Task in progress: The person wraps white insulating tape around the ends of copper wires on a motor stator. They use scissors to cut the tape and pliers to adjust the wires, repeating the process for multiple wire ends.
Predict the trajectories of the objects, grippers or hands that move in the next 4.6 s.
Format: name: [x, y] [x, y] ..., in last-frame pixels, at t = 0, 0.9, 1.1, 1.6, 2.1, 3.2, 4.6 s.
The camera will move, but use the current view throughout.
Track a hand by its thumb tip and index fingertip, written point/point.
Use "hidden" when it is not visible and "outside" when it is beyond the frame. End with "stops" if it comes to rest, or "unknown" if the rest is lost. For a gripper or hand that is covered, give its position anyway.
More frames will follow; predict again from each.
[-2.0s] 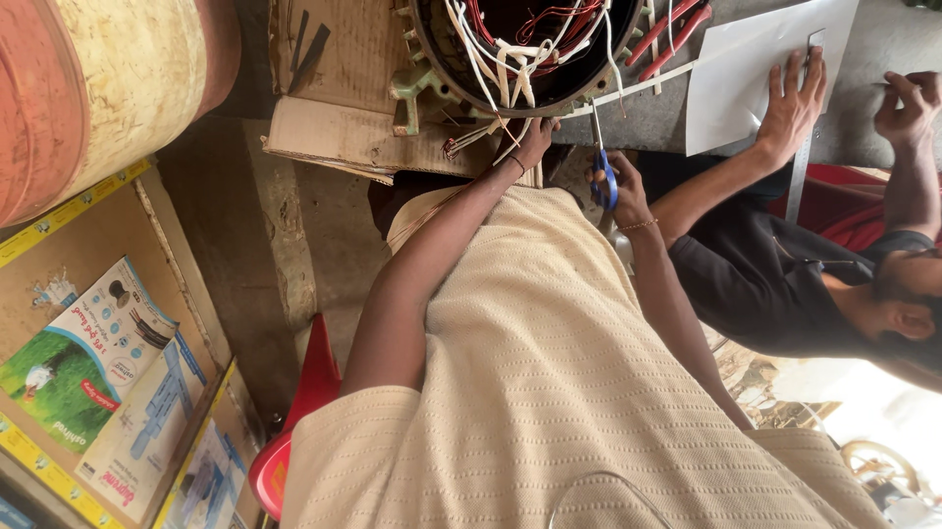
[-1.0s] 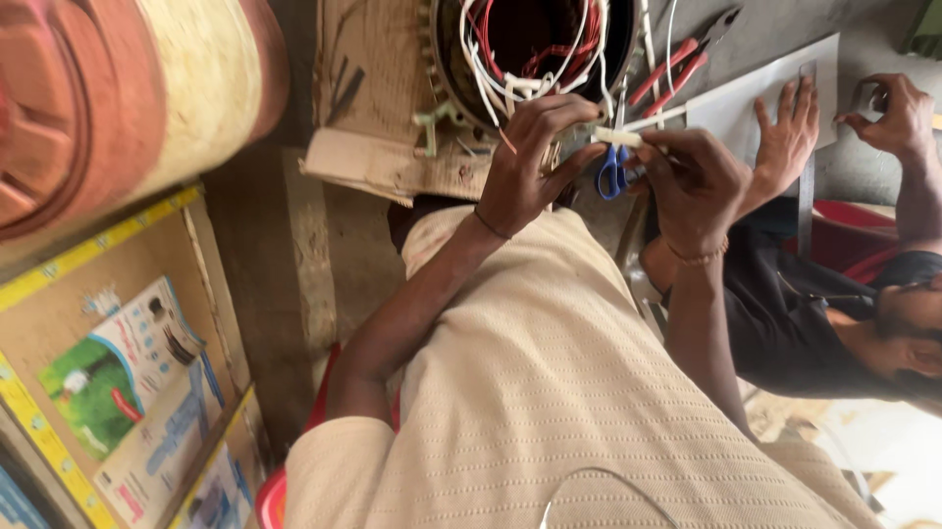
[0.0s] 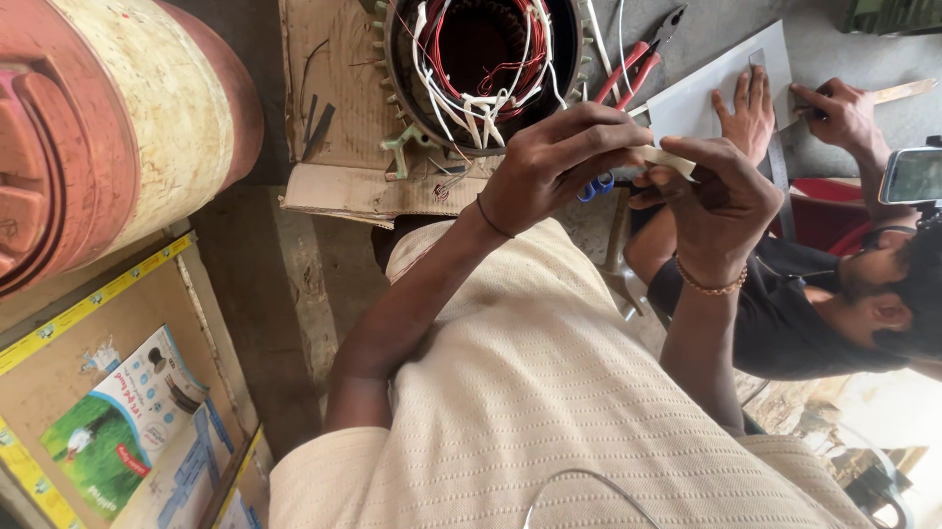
short white insulating sleeve: [665, 159] hidden hidden [630, 135] [647, 156] [646, 160] [567, 90]
copper wire lead: [558, 88] [558, 88] [558, 88] [563, 104] [600, 134] [608, 135] [557, 73]
left hand: [629, 166]/[645, 134] [591, 177]/[595, 165] [560, 191]/[563, 183] [558, 126]/[563, 104] [583, 117]/[582, 107] [587, 115]/[588, 107] [432, 151]/[428, 131]
right hand: [661, 166]/[672, 142] [604, 182]/[611, 169] [587, 194]/[587, 183] [631, 143]/[642, 132] [648, 161]/[658, 154] [654, 169]/[662, 162] [575, 109]/[578, 99]

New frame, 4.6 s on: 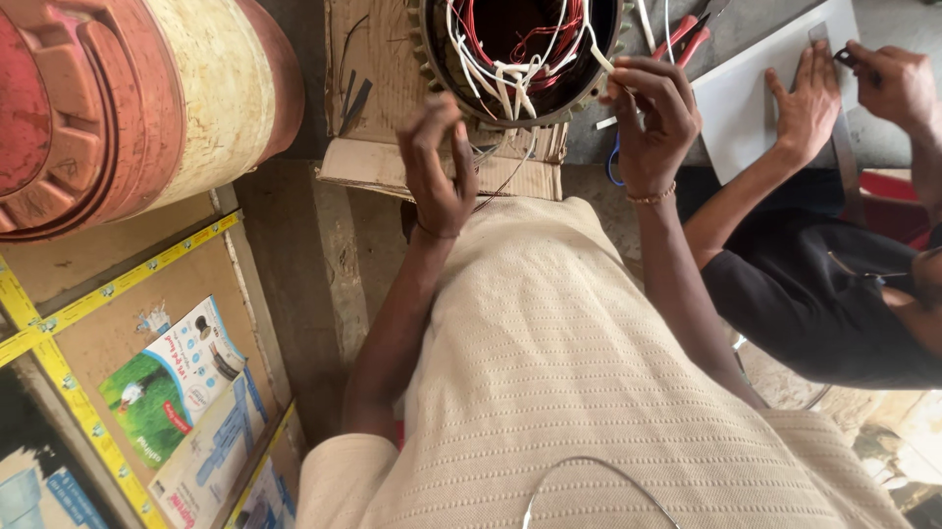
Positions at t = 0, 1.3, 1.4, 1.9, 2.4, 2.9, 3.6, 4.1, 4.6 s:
copper wire lead: [593, 41] [572, 41] [578, 48] [587, 66] [583, 89] [591, 98] [602, 98] [600, 106] [602, 107]
left hand: [463, 123]/[459, 101] [545, 51]/[569, 30] [558, 62]/[575, 44] [578, 84]/[573, 69] [581, 104]/[579, 83] [595, 112]/[589, 93] [610, 115]/[601, 97] [604, 128]/[598, 104] [594, 134]/[592, 114]
right hand: [611, 80]/[615, 70] [572, 67]/[576, 60] [575, 74]/[577, 67] [579, 84]/[580, 77] [587, 108]/[591, 87] [605, 103]/[604, 94] [609, 96]/[611, 88] [609, 102]/[614, 100] [626, 106]/[629, 92]

